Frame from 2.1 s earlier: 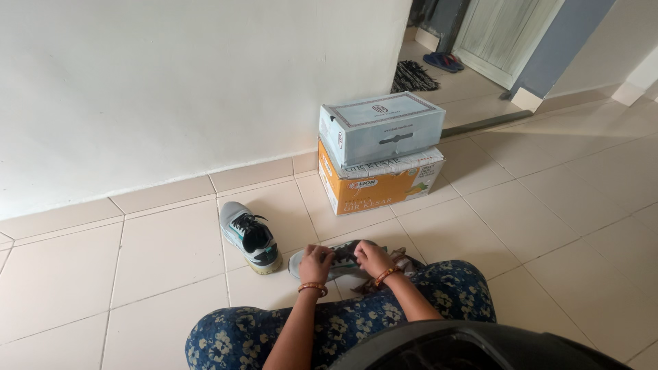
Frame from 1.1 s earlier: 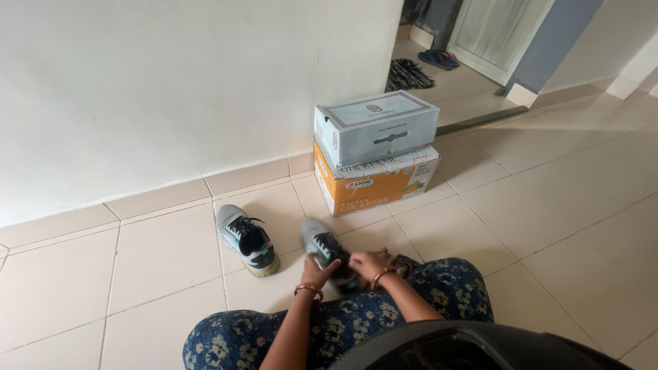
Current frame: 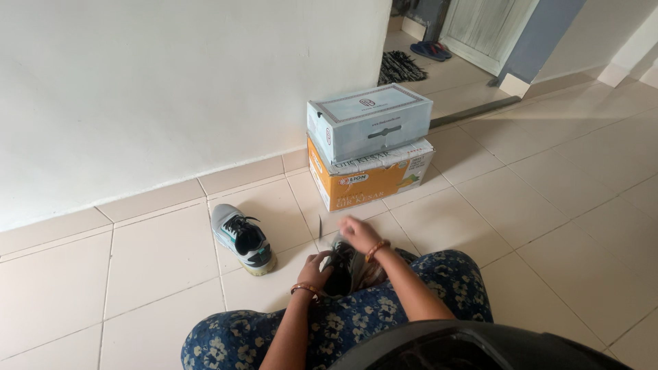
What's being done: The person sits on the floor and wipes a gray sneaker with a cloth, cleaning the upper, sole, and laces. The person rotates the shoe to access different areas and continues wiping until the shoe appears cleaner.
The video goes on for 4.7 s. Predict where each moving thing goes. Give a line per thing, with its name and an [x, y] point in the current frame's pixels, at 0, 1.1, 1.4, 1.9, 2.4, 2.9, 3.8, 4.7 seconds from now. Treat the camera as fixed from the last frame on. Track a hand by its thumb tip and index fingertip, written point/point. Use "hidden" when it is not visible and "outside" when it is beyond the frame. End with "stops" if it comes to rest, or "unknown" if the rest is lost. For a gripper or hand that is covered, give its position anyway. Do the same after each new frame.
left hand: [331, 268]/[330, 250] [332, 256]/[333, 250] [333, 250]/[334, 249] [317, 245]/[318, 246] [311, 245]/[308, 247] [326, 257]/[331, 246] [336, 248]/[337, 249] [339, 256]/[339, 249]
right hand: [340, 231]/[339, 224] [334, 248]/[337, 253] [337, 248]/[336, 251] [358, 238]/[359, 246] [379, 252]/[382, 263] [356, 266]/[356, 257] [357, 242]/[351, 244] [343, 248]/[343, 245]

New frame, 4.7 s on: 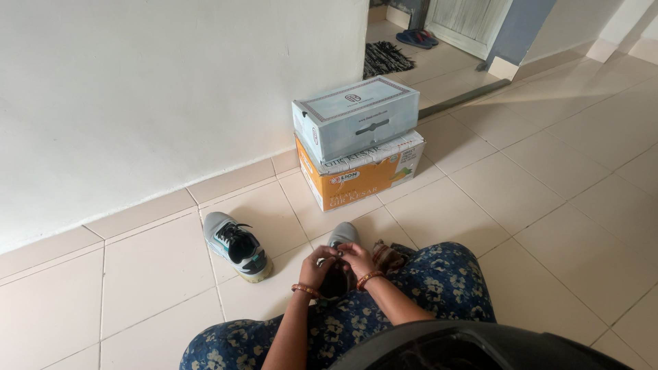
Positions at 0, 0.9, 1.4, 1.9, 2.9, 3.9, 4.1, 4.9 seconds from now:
left hand: [334, 259]/[334, 252] [330, 256]/[323, 252] [328, 257]/[324, 251] [329, 256]/[325, 251] [324, 240]/[320, 242] [325, 246]/[321, 249] [317, 242]/[320, 246] [327, 253]/[331, 251]
right hand: [338, 250]/[338, 247] [333, 249]/[333, 247] [334, 258]/[334, 253] [334, 261]/[332, 255] [342, 272]/[345, 272] [333, 275]/[336, 276] [338, 273]/[346, 276] [339, 252]/[340, 244]

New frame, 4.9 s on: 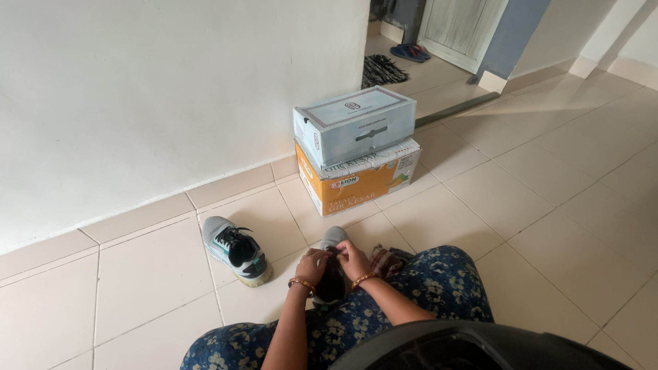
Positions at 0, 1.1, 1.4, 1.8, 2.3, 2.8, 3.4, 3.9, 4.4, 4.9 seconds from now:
gray sneaker with black laces: [331, 265] [329, 265] [330, 264] [329, 264] [317, 257] [316, 256] [298, 234] stops
gray sneaker with black laces: [236, 250] [236, 250] [236, 250] [236, 250] [236, 250] [236, 250] [229, 259] [273, 270] [273, 275] [266, 281]
brown checked cloth: [386, 262] [386, 262] [386, 262] [386, 262] [386, 262] [386, 262] [386, 262] [356, 259] [349, 269] [350, 261]
left hand: [326, 256]/[330, 254] [319, 281]/[316, 256] [317, 282]/[316, 255] [316, 281]/[317, 256] [318, 262]/[296, 239] [311, 256]/[296, 235] [259, 276]/[253, 267] [295, 286]/[278, 287] [261, 265]/[289, 277] [260, 266]/[280, 268]
right hand: [338, 255]/[339, 247] [346, 259]/[335, 253] [345, 264]/[332, 258] [346, 262]/[332, 255] [333, 256]/[339, 238] [327, 259]/[334, 247] [334, 248]/[333, 236] [363, 238]/[362, 235] [347, 274]/[345, 259] [356, 256]/[354, 253]

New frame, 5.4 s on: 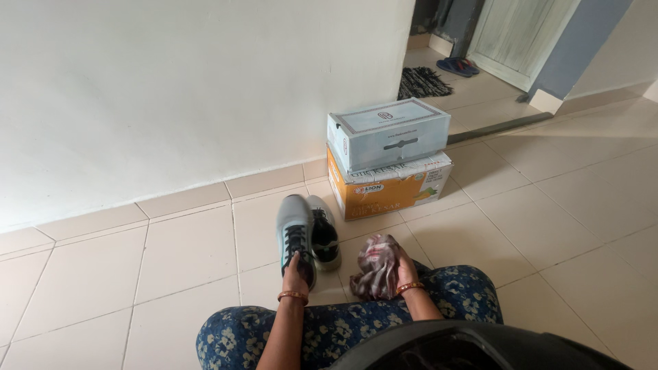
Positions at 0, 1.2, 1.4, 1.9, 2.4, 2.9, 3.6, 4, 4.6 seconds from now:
gray sneaker with black laces: [296, 241] [346, 257] [347, 268] [351, 266] [348, 271] [349, 268] [345, 260] [343, 261] [327, 250]
brown checked cloth: [376, 267] [357, 254] [363, 245] [344, 265] [366, 234] [348, 251] [353, 258] [362, 231] [337, 219]
left hand: [295, 253]/[295, 258] [314, 259]/[340, 256] [334, 266]/[345, 262] [326, 264]/[344, 263] [328, 264]/[343, 262] [324, 265]/[340, 265] [314, 263]/[339, 258] [324, 265]/[339, 261] [308, 262]/[320, 258]
right hand: [395, 242]/[384, 238] [341, 278]/[331, 277] [353, 248]/[345, 245] [349, 275]/[342, 271] [373, 245]/[368, 236] [362, 252]/[347, 247] [360, 268]/[357, 258] [366, 245]/[367, 236] [346, 226]/[345, 220]

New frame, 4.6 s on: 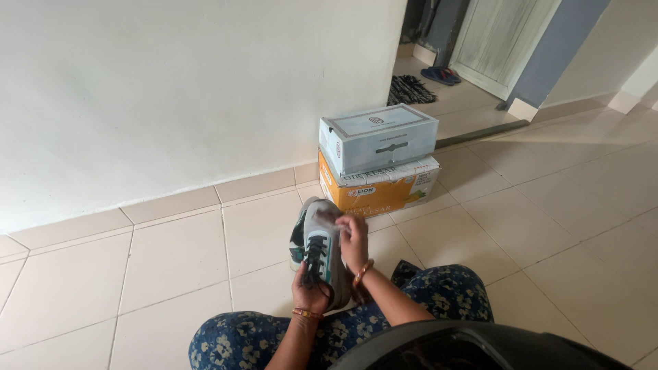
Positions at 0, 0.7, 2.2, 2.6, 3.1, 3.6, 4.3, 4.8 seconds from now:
gray sneaker with black laces: [321, 253] [306, 247] [312, 252] [289, 252] [297, 252] [293, 253] [322, 256] [296, 248]
brown checked cloth: [332, 221] [329, 279] [383, 253] [338, 284] [323, 257] [337, 276] [344, 214] [333, 283]
left hand: [303, 264]/[314, 260] [287, 265]/[310, 256] [292, 261]/[302, 256] [274, 268]/[285, 259] [287, 265]/[300, 254] [278, 266]/[292, 253] [307, 264]/[321, 259] [280, 264]/[295, 254]
right hand: [341, 229]/[339, 222] [328, 295]/[321, 280] [395, 249]/[385, 247] [326, 300]/[323, 298] [321, 259]/[314, 242] [341, 301]/[333, 288] [339, 218]/[342, 209] [326, 303]/[322, 281]

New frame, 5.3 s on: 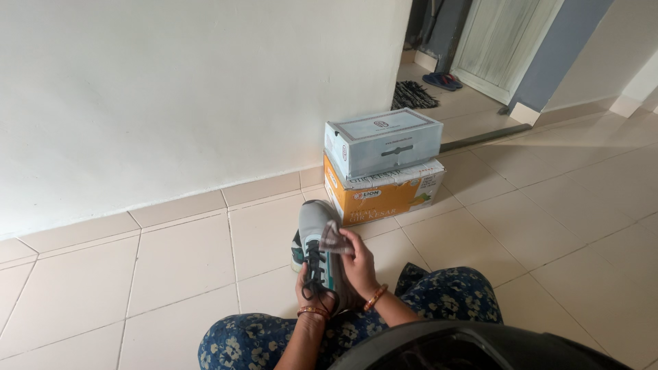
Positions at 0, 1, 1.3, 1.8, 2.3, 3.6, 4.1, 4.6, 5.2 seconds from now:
gray sneaker with black laces: [320, 254] [344, 265] [333, 272] [337, 275] [341, 272] [341, 276] [349, 278] [343, 274] [346, 272]
brown checked cloth: [335, 242] [368, 212] [362, 235] [372, 245] [347, 258] [375, 260] [338, 275] [368, 260] [340, 271]
left hand: [304, 263]/[316, 256] [330, 265]/[341, 262] [341, 277]/[343, 269] [352, 293]/[353, 299] [356, 293]/[355, 288] [352, 300]/[353, 294] [340, 284]/[333, 275] [359, 294]/[351, 285] [349, 287]/[348, 276]
right hand: [339, 248]/[340, 231] [360, 234]/[353, 216] [341, 256]/[332, 243] [366, 254]/[364, 232] [335, 282]/[327, 268] [369, 263]/[370, 254] [334, 287]/[336, 275] [373, 271]/[377, 262] [347, 272]/[350, 264]

